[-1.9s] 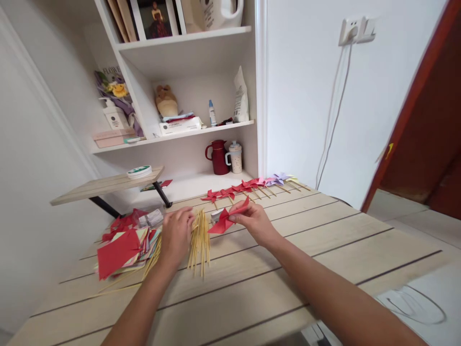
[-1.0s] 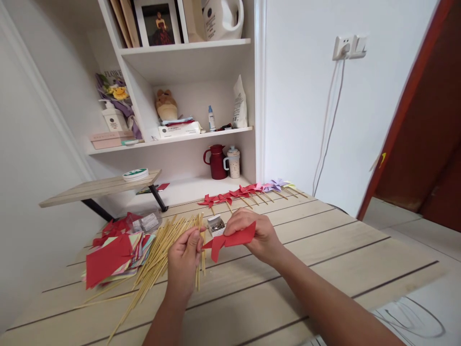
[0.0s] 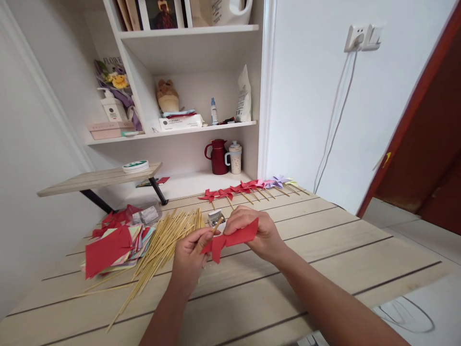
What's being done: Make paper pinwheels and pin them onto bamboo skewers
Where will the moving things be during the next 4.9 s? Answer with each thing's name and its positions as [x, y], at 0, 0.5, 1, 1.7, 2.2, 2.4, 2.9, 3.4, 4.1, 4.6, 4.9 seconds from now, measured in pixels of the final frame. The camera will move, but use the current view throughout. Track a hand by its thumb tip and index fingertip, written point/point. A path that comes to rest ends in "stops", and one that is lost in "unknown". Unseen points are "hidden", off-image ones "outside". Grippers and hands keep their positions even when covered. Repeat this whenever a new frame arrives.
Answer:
left hand: [213, 232]/[218, 233] [213, 232]/[218, 235] [215, 234]/[218, 235] [215, 236]/[217, 235] [212, 237]/[215, 233] [212, 237]/[215, 235] [211, 240]/[217, 235] stops

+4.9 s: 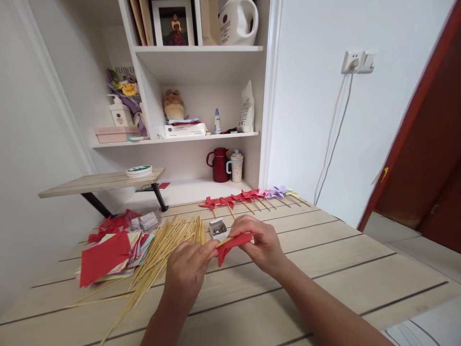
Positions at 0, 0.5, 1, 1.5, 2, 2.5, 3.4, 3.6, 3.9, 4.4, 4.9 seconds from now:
red paper pinwheel: [234, 242] [245, 233] [247, 239] [248, 242] [249, 244] [247, 240] [248, 234] [248, 232] [248, 232] [245, 228] [239, 224]
bamboo skewer: [216, 246] [221, 235] [218, 240] [217, 242] [218, 242] [218, 241] [223, 240] [224, 240] [225, 241] [223, 233] [220, 230]
left hand: [214, 251]/[222, 243] [210, 245]/[213, 231] [195, 243]/[204, 240] [195, 241]/[202, 239] [196, 241]/[202, 238] [196, 242]/[204, 239] [208, 246]/[210, 241] [209, 246]/[210, 241] [211, 247]/[212, 244] [209, 243]/[213, 242] [207, 241]/[210, 240]
right hand: [232, 238]/[230, 239] [245, 228]/[243, 227] [242, 234]/[242, 234] [241, 236]/[241, 234] [241, 239]/[240, 236] [240, 236]/[241, 235] [246, 228]/[243, 230] [247, 228]/[245, 231] [248, 226]/[246, 229] [242, 226]/[240, 220] [240, 227]/[249, 200]

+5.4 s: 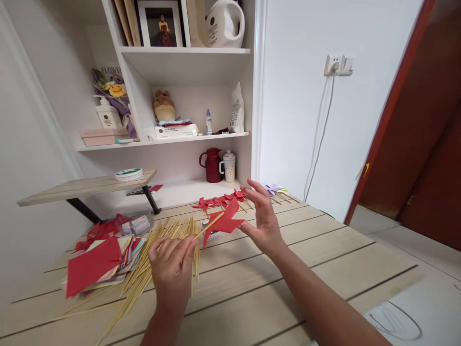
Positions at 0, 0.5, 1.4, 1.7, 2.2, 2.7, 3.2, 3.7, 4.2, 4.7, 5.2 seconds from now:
red paper pinwheel: [224, 220] [214, 207] [170, 207] [174, 207] [194, 210] [187, 212] [187, 213] [183, 214] [179, 214] stops
bamboo skewer: [207, 227] [201, 222] [178, 234] [182, 233] [200, 233] [199, 236] [198, 236] [194, 238] [191, 234] stops
left hand: [195, 242]/[197, 241] [189, 238]/[192, 240] [176, 233]/[181, 234] [180, 232]/[185, 234] [202, 235]/[209, 238] [202, 235]/[210, 238] [203, 237]/[206, 236] [201, 236]/[198, 239] [199, 237]/[195, 241] stops
right hand: [236, 222]/[246, 192] [246, 209]/[253, 186] [214, 228]/[213, 228] [206, 240]/[206, 240] [199, 255]/[199, 241] stops

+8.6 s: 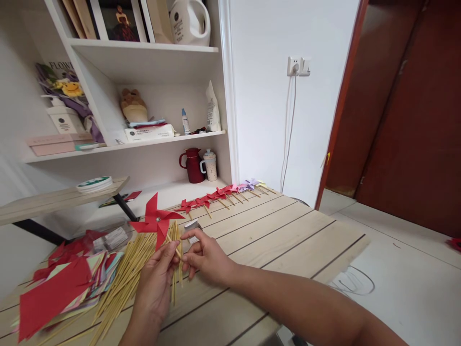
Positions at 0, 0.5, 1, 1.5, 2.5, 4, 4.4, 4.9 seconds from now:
right hand: [179, 259]/[182, 243] [179, 259]/[184, 246] [178, 259]/[183, 252] [178, 258]/[182, 255] [178, 259]/[183, 256] [181, 252]/[184, 254] [181, 255]/[185, 249] [180, 259]/[185, 250]

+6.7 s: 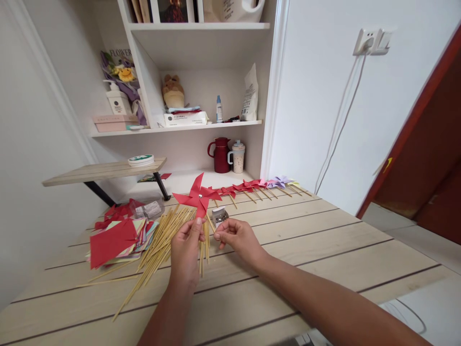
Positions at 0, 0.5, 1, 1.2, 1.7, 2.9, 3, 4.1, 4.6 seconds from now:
red paper pinwheel: [199, 197] [200, 197] [211, 187] [223, 176] [236, 183] [234, 189] stops
bamboo skewer: [210, 219] [210, 220] [219, 208] [230, 195] [241, 195] [239, 198] stops
left hand: [202, 218]/[203, 223] [187, 215]/[193, 227] [171, 226]/[183, 224] [179, 228]/[186, 227] [184, 231]/[189, 229] [188, 234]/[190, 231] [189, 234]/[190, 232] [188, 225]/[196, 232] [96, 238]/[101, 228]
right hand: [212, 235]/[219, 235] [211, 234]/[218, 235] [221, 219]/[226, 222] [229, 203]/[234, 206] [244, 200]/[243, 201] [242, 198]/[241, 199] [243, 196]/[242, 198] [249, 200]/[250, 206] [248, 201]/[250, 206]

